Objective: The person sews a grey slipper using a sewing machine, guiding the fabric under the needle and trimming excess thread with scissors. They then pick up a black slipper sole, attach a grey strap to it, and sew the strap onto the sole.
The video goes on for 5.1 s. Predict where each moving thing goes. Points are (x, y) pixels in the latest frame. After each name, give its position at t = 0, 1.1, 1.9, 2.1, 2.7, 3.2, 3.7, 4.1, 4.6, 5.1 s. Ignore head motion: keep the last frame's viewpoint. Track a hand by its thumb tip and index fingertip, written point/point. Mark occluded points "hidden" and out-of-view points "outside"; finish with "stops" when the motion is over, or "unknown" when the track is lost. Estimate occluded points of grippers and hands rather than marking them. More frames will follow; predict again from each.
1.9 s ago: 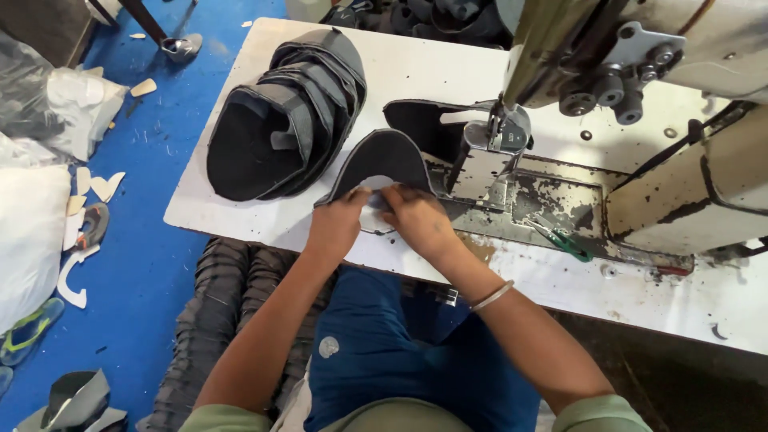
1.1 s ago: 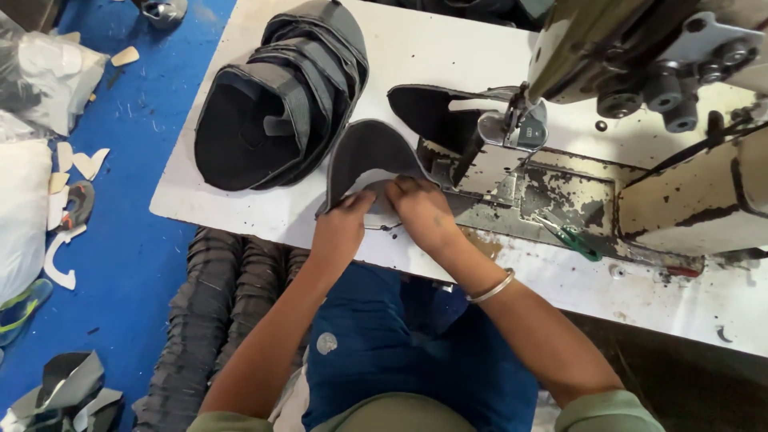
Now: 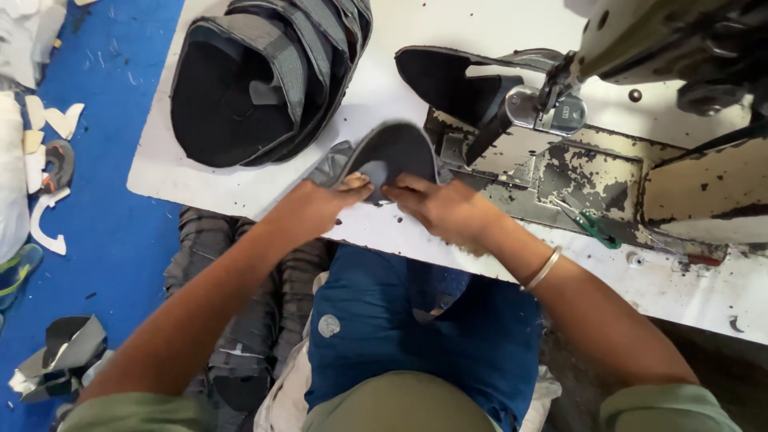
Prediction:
grey shoe upper with black lining: (384, 168) (404, 226) (407, 252) (408, 260) (407, 274) (405, 270) (408, 269) (435, 286) (428, 283) (436, 269)
left hand: (343, 207)/(367, 186) (340, 296)/(353, 257) (333, 330)/(318, 274) (343, 345)/(324, 295) (362, 365)/(351, 325) (337, 357)/(323, 304) (361, 340)/(334, 273) (383, 359)/(367, 294) (407, 357)/(399, 305) (441, 340)/(428, 284)
right hand: (405, 211)/(385, 192) (442, 320)/(421, 315) (483, 302)/(480, 284) (476, 311)/(475, 295) (451, 316)/(449, 315) (450, 320)/(457, 313) (462, 330)/(464, 323) (462, 341)/(459, 318) (445, 323)/(435, 316) (455, 314)/(452, 300)

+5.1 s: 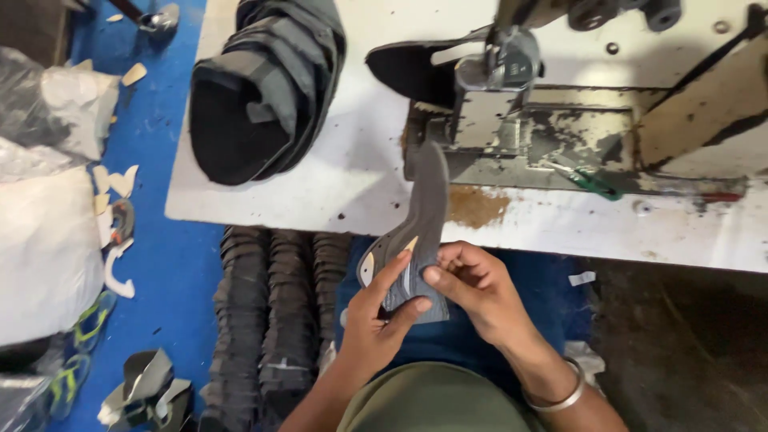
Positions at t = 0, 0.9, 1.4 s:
grey shoe upper with black lining: (412, 240) (432, 83) (444, 66)
left hand: (424, 304)/(407, 255) (471, 145)/(452, 93) (457, 103)/(451, 51)
right hand: (432, 279)/(429, 267) (484, 109)/(511, 110) (484, 107)/(506, 106)

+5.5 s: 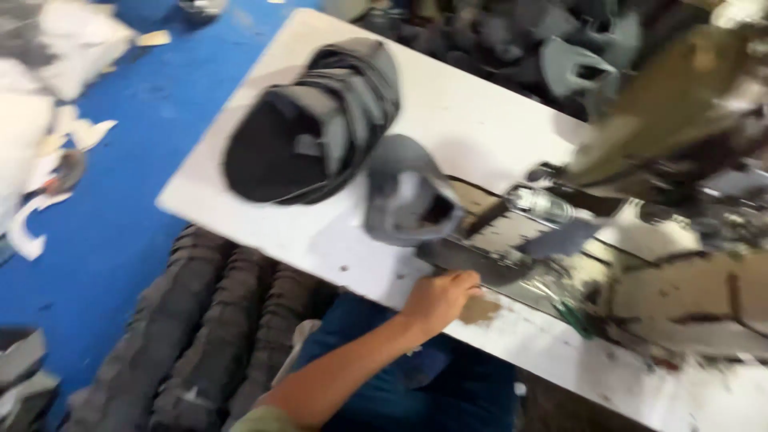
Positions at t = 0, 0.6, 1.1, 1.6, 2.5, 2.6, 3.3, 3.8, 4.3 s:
green thread snips: (569, 312) hidden hidden (563, 213) (553, 205) (575, 223) (512, 293) stops
left hand: (481, 295)/(477, 286) (477, 265)/(482, 244) (468, 288)/(474, 271) (450, 272)/(451, 260) (505, 193)/(495, 178) (510, 194)/(503, 180) (489, 299)/(484, 282) stops

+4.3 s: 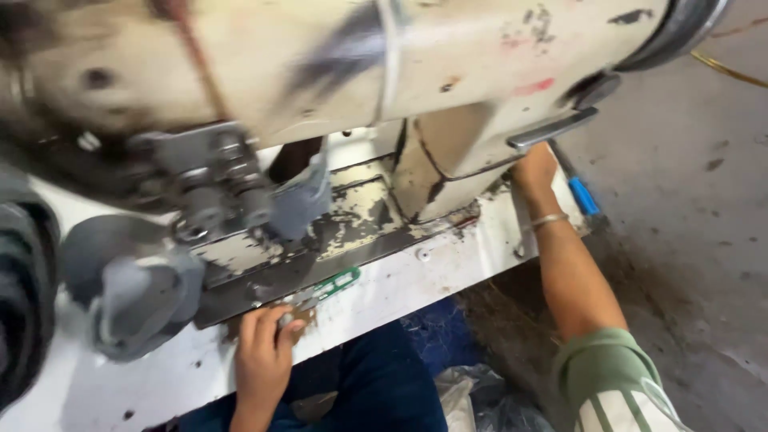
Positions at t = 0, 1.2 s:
small metal bobbin: (286, 320) (367, 380)
left hand: (301, 321)/(289, 309) (352, 366)/(375, 370)
right hand: (525, 146)/(529, 146) (364, 385)/(359, 365)

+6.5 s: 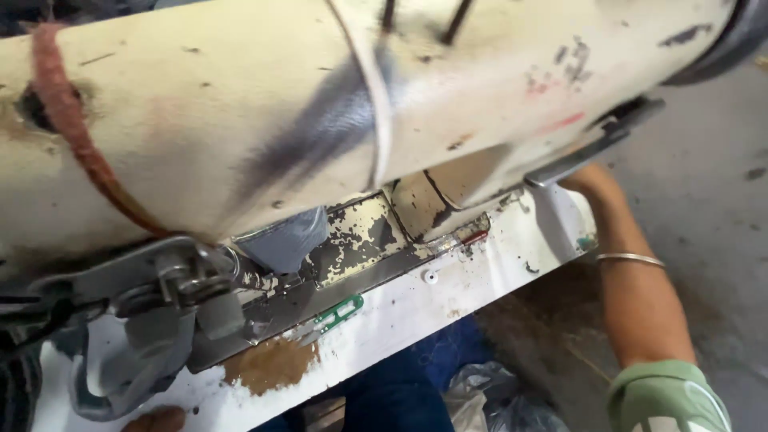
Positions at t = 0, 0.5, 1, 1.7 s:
right hand: (528, 162)/(528, 131) (531, 118)/(521, 105) (552, 176)/(545, 171) (446, 345)/(446, 337)

